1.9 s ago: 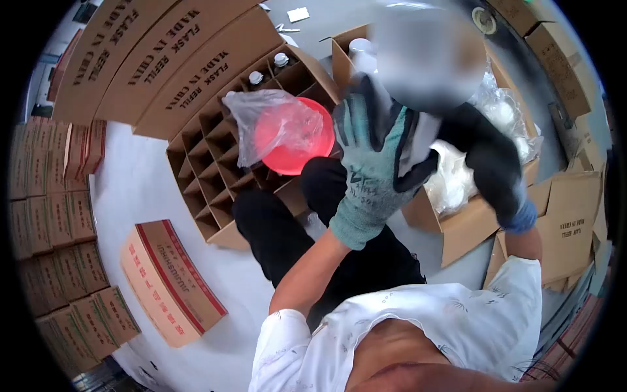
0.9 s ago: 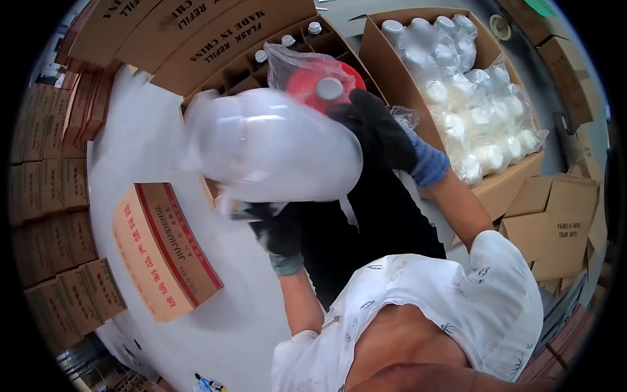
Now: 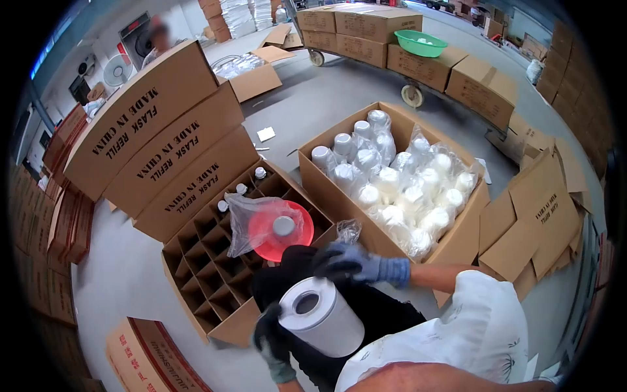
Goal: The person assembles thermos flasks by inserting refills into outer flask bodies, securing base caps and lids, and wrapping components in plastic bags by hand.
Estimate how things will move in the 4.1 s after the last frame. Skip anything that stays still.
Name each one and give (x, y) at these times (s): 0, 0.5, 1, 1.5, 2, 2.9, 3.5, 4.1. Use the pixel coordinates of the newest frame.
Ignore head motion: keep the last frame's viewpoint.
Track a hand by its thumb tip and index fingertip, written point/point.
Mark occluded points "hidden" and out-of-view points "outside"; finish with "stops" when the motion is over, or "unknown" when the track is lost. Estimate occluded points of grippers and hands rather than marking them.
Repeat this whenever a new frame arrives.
white thermos flask body: (328, 323) (325, 322) (320, 327) (320, 327) (320, 327) (320, 327) (320, 332) (292, 350)
white base cap with black plug: (307, 303) (305, 300) (249, 248) (233, 230) (252, 228) (251, 228) (268, 250) (268, 250)
silver glass flask refill: (260, 174) (260, 174) (260, 174) (260, 174) (260, 174) (254, 174) (262, 328) (293, 323)
left hand: (263, 320)/(274, 308) (272, 331)/(261, 309) (228, 265)/(249, 246) (235, 242)/(221, 232) (258, 238)/(252, 221) (251, 219)/(222, 206) (251, 338)/(245, 321) (287, 355)/(275, 341)
right hand: (332, 284)/(320, 272) (328, 278)/(313, 258) (264, 260)/(240, 242) (252, 233)/(240, 210) (254, 204)/(259, 210) (284, 149)/(279, 148) (374, 321)/(359, 288) (325, 356)/(274, 315)

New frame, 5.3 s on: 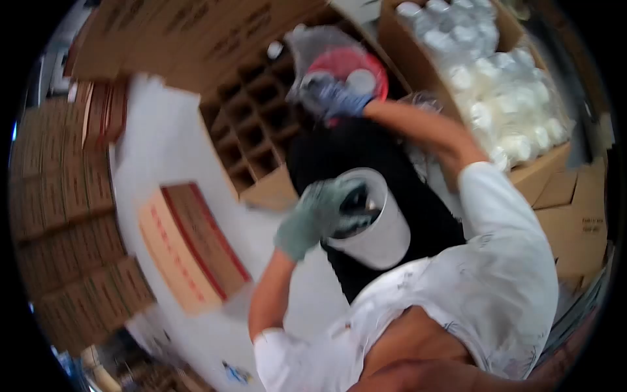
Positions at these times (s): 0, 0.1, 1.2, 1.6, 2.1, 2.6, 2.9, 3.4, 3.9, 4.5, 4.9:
white thermos flask body: (377, 225) (376, 228) (390, 221) (390, 221) (390, 221) (390, 221) (390, 221) (390, 221) (390, 221) (393, 232) (396, 238)
white base cap with black plug: (317, 88) (317, 82) (324, 115) (321, 112) (304, 108) (329, 129) (334, 94) (351, 128) (345, 117) (394, 199) (396, 206)
silver glass flask refill: (362, 208) (361, 213) hidden hidden hidden (392, 215) (392, 215) (392, 215) (392, 215) hidden hidden
left hand: (362, 214)/(361, 188) (359, 206)/(359, 179) (298, 143)/(308, 100) (305, 139)/(301, 105) (319, 140)/(300, 114) (357, 150)/(281, 117) (372, 125)/(334, 82) (374, 146)/(320, 87) (340, 133)/(322, 81) (384, 230)/(400, 187) (394, 237)/(405, 197)
right hand: (318, 119)/(301, 95) (307, 100)/(308, 92) (345, 133)/(299, 136) (335, 105)/(316, 90) (323, 118)/(314, 90) (335, 136)/(316, 84) (340, 102)/(324, 71) (375, 132)/(346, 110) (351, 118)/(336, 74) (415, 123)/(400, 109) (383, 185)/(360, 169)

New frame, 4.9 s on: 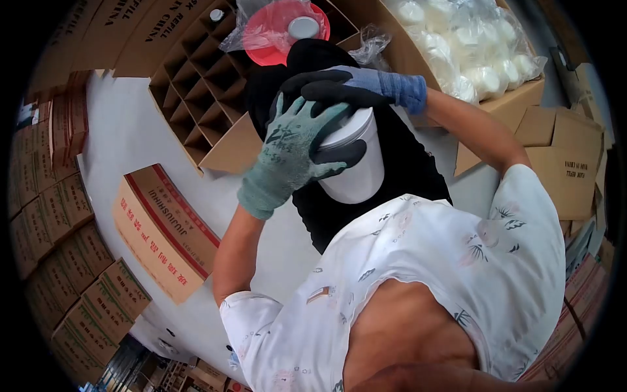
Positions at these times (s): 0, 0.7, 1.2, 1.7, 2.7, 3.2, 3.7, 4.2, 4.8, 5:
white thermos flask body: (353, 169) (374, 184) (379, 144) (373, 103) (194, 84) (195, 49) (163, 103) (224, 161) (244, 144) (244, 144)
white cup lid: (303, 28) (303, 28) (303, 28) (303, 28) (299, 27) (263, 38) (249, 150) (268, 203) (276, 190) (277, 191)
white base cap with black plug: (335, 120) (420, 161) (442, 124) (434, 96) (144, 49) (136, 51) (100, 63) (185, 112) (216, 90) (214, 87)
clear plastic bag: (265, 22) (265, 22) (265, 22) (265, 22) (265, 22) (265, 22) (265, 22) (252, 5) (219, 40) (252, 28)
two-pronged metal key tool: hidden hidden hidden hidden hidden hidden hidden (291, 18) (271, 21) (265, 22)
left hand: (343, 159)/(346, 109) (341, 167)/(345, 162) (315, 136)/(316, 121) (380, 141)/(403, 121) (193, 129)/(196, 104) (246, 52)/(212, 44) (190, 152)/(197, 131) (214, 183)/(184, 175) (212, 164)/(203, 150) (213, 162)/(205, 149)
right hand: (323, 107)/(294, 92) (412, 167)/(386, 133) (418, 117)/(415, 71) (406, 85)/(391, 60) (302, 37)/(274, 18) (291, 61)/(254, 27) (299, 130)/(283, 114) outside (277, 38)/(261, 17) (277, 34)/(261, 15)

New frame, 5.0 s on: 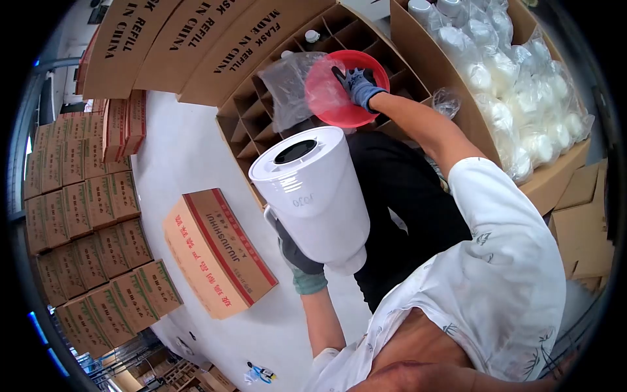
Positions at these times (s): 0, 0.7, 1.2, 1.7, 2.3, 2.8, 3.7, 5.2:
white thermos flask body: (318, 208) (392, 231) (409, 240) (391, 187) (378, 235) (366, 195) (357, 204) (404, 253)
white cup lid: (348, 263) hidden hidden (301, 241) (285, 239) (271, 237) hidden (378, 204)
white base cap with black plug: (296, 153) (413, 193) (444, 224) (461, 211) (390, 201) (438, 220) (393, 184) hidden
clear plastic bag: (299, 88) (299, 88) (299, 88) (299, 88) (299, 88) (299, 88) (299, 88) (329, 80)
two-pronged metal key tool: (340, 76) (459, 202) (454, 250) (444, 237) (432, 222) (423, 212) (406, 195) hidden
left hand: (292, 229)/(283, 212) (344, 232)/(356, 214) (372, 238)/(381, 226) (378, 254)/(401, 236) (337, 224)/(345, 208) (344, 249)/(353, 234) (300, 211)/(301, 195) (336, 109)/(314, 87)
right hand: (352, 91)/(335, 68) (510, 210)/(463, 160) (474, 278)/(458, 257) (448, 150)/(449, 168) (452, 229)/(429, 216) (430, 183)/(412, 178) (431, 208)/(395, 201) (329, 100)/(313, 90)

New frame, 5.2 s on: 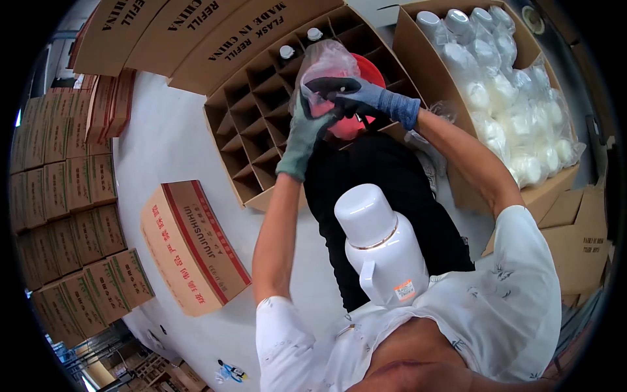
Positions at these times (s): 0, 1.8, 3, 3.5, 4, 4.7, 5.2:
white thermos flask body: (387, 263) (387, 263) (564, 89) (511, 22) (508, 25) (503, 24) (503, 24)
clear plastic bag: (326, 80) (326, 171) (567, 96) (509, 15) stops
white thermos flask body: (433, 32) (433, 32) (433, 32) (433, 32) (433, 32) (433, 32) (430, 4)
white cup lid: (427, 21) (427, 21) (427, 21) (427, 21) (427, 21) (427, 21) outside
left hand: (335, 110)/(313, 85) (315, 212)/(310, 200) (433, 220)/(450, 187) (458, 141)/(457, 116) (443, 138)/(440, 118) (435, 145)/(434, 122) (407, 132)/(406, 104)
right hand: (329, 100)/(313, 88) (395, 128)/(398, 108) (581, 100)/(578, 94) (518, 36)/(524, 36) (511, 38)/(513, 44) (442, 20)/(432, 10) outside

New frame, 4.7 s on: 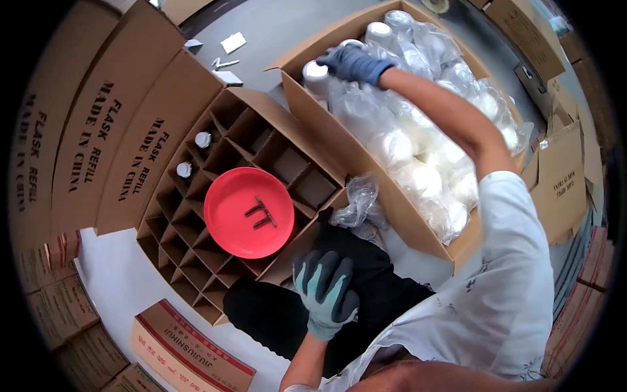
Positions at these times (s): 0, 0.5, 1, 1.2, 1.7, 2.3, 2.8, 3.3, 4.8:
white thermos flask body: (319, 86) (309, 68) outside (267, 353) (202, 350) (345, 386) outside stops
white cup lid: (315, 72) (321, 27) outside (234, 341) (257, 379) outside outside outside hidden
white base cap with black plug: hidden hidden outside (324, 375) (262, 342) (319, 379) (313, 391) (281, 388) (233, 382)
left hand: (354, 289)/(347, 262) (320, 289)/(307, 268) (245, 355)/(238, 338) (244, 367)/(243, 343) (242, 370)/(215, 371) outside/(276, 378) outside/(280, 380) (291, 388)/(257, 364) outside/(223, 374)
right hand: (334, 72)/(319, 62) (311, 44)/(311, 6) outside (271, 386)/(177, 304) (236, 334)/(225, 322) (354, 373)/(335, 370) (342, 391)/outside outside (267, 367)/(232, 359)

